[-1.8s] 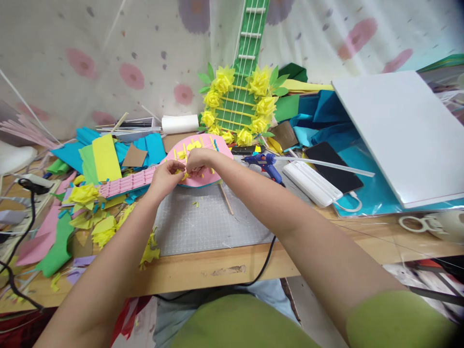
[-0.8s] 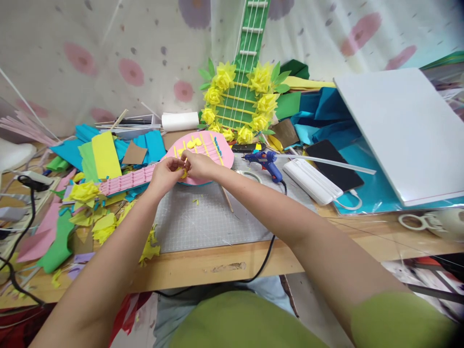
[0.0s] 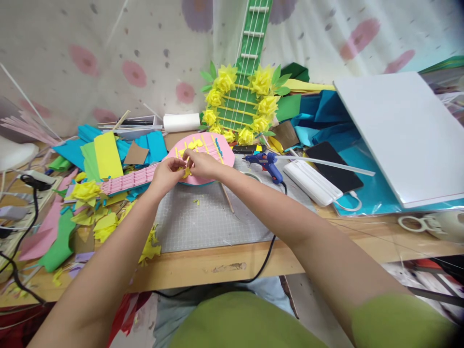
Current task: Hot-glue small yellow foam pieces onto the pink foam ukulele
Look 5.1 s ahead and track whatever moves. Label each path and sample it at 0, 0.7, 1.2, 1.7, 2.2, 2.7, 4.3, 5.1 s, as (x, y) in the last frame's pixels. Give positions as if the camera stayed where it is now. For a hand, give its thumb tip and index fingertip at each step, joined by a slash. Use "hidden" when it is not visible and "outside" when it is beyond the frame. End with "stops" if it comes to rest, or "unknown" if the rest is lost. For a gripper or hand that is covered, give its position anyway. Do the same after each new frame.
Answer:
left hand: (185, 173)/(186, 167) (183, 174)/(185, 167) (181, 173)/(184, 167) (182, 172)/(184, 166) (170, 161)/(170, 157) (183, 170)/(191, 164) (172, 143)/(171, 137) (182, 153)/(178, 152)
right hand: (191, 170)/(183, 162) (184, 176)/(181, 163) (182, 178)/(181, 163) (179, 179)/(180, 163) (207, 166)/(201, 154) (210, 171)/(205, 164) (238, 171)/(238, 168) (263, 169)/(274, 166)

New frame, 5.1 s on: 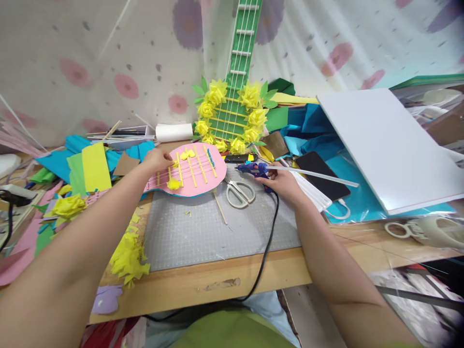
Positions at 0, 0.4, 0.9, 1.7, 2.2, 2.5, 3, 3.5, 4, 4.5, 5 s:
blue hot glue gun: (260, 171) (258, 171) (257, 171) (262, 160) (245, 165) (248, 171) (243, 174) (242, 175) (241, 175) (241, 176) (251, 170)
small yellow petal piece: (175, 163) (175, 163) (170, 161) (165, 161) (201, 179) (206, 181) stops
left hand: (174, 164)/(171, 163) (171, 160)/(166, 158) (171, 165)/(165, 159) (167, 163)/(165, 157) (201, 178)/(198, 180) (208, 182)/(208, 185) stops
right hand: (255, 179)/(266, 176) (250, 177)/(256, 174) (250, 177)/(256, 175) (253, 165)/(256, 168) (235, 169)/(239, 178) (239, 179)/(245, 186) (235, 183)/(238, 183) (234, 184)/(236, 182) (233, 184)/(234, 181) (234, 185)/(235, 181) (242, 176)/(247, 176)

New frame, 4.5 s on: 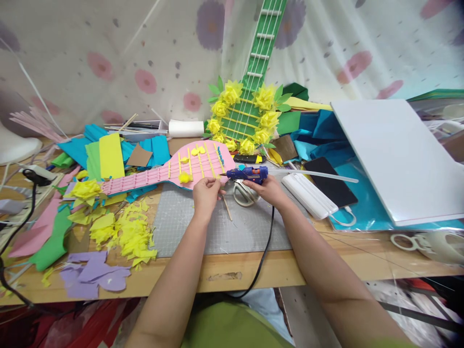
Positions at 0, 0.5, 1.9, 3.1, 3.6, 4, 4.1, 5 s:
blue hot glue gun: (250, 174) (260, 169) (264, 171) stops
small yellow petal piece: (218, 178) (216, 176) (208, 172) (212, 166) (212, 173) (202, 176) (199, 176) (190, 178)
left hand: (220, 180)/(220, 182) (219, 179)/(218, 181) (210, 174)/(212, 174) (189, 161)/(186, 158) (194, 179)/(194, 179) (189, 178)/(191, 178) (188, 178)/(190, 178) (185, 178)/(188, 177)
right hand: (242, 182)/(243, 180) (250, 175)/(254, 175) (208, 172)/(212, 176) (212, 167)/(216, 167) (212, 169)/(215, 169) (204, 178)/(203, 175) (202, 179)/(201, 177) (192, 182)/(194, 180)

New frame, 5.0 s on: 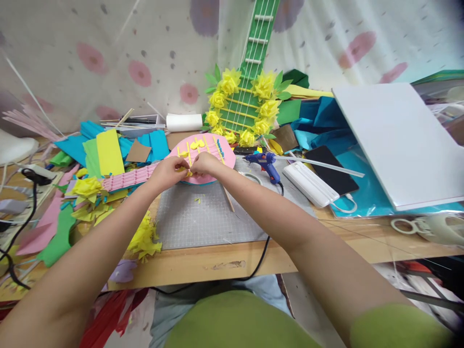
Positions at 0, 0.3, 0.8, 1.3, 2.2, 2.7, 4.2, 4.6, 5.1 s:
thin wooden stick: (228, 197) (228, 197) (228, 197) (228, 197) (228, 197) (228, 197) (229, 191) (253, 182) (228, 171)
left hand: (186, 172)/(188, 170) (186, 172)/(189, 170) (187, 171)/(188, 171) (186, 171)/(187, 170) (181, 167)/(182, 160) (182, 168)/(184, 164) (189, 175)/(190, 174) stops
right hand: (192, 175)/(194, 173) (192, 174)/(193, 174) (193, 174)/(189, 167) (189, 173)/(185, 162) (181, 177)/(181, 154) (196, 173)/(184, 154) (233, 195)/(232, 190) (266, 196)/(263, 199) (237, 177)/(228, 171)

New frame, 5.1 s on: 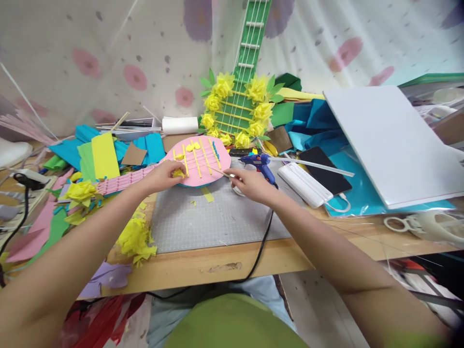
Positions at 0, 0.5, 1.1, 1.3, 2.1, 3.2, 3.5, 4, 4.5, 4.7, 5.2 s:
thin wooden stick: (222, 173) (202, 176) (200, 179) (201, 178) (201, 179) (200, 178) (200, 179) (200, 180) (199, 180) (203, 180) (234, 157)
left hand: (183, 178)/(185, 177) (183, 178)/(184, 176) (184, 178)/(186, 175) (184, 178)/(186, 175) (183, 178)/(185, 176) (186, 179)/(187, 173) (186, 179)/(186, 173) (186, 179)/(186, 173) (185, 180)/(187, 172) (185, 180)/(186, 168) (153, 153)/(152, 148)
right hand: (232, 179)/(223, 173) (217, 178)/(209, 178) (216, 182)/(209, 182) (217, 183)/(211, 182) (216, 182)/(211, 181) (218, 181)/(210, 181) (218, 182)/(211, 182) (217, 183)/(211, 183) (217, 182)/(211, 182) (220, 182)/(213, 183) (240, 173)/(237, 159)

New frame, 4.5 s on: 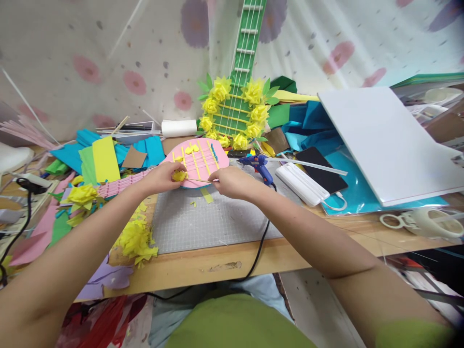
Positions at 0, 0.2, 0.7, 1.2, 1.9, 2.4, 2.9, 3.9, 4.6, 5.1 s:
blue hot glue gun: (259, 163) (259, 163) (259, 163) (259, 163) (259, 163) (259, 164) (258, 163) (264, 159) (251, 163) (249, 170)
thin wooden stick: (199, 181) (202, 181) (232, 158) (223, 161) (224, 166) (224, 166) (224, 166) (224, 166) hidden hidden
small yellow petal piece: hidden hidden (177, 159) (177, 159) (177, 159) (177, 159) (175, 155) (168, 152) (205, 168) (212, 176)
left hand: (185, 181)/(186, 173) (184, 182)/(186, 169) (153, 156)/(152, 151) (149, 177)/(150, 174) (167, 160)/(165, 166) (177, 162)/(177, 155) (174, 157)/(172, 151) (169, 152)/(168, 150) (209, 170)/(196, 164) (211, 176)/(197, 173)
right hand: (216, 183)/(210, 183) (219, 183)/(212, 184) (238, 174)/(235, 160) (227, 169)/(228, 162) (247, 179)/(249, 182) (258, 176)/(265, 170) (253, 171)/(256, 169) (259, 164)/(263, 166) (242, 168)/(243, 179) (240, 176)/(247, 187)

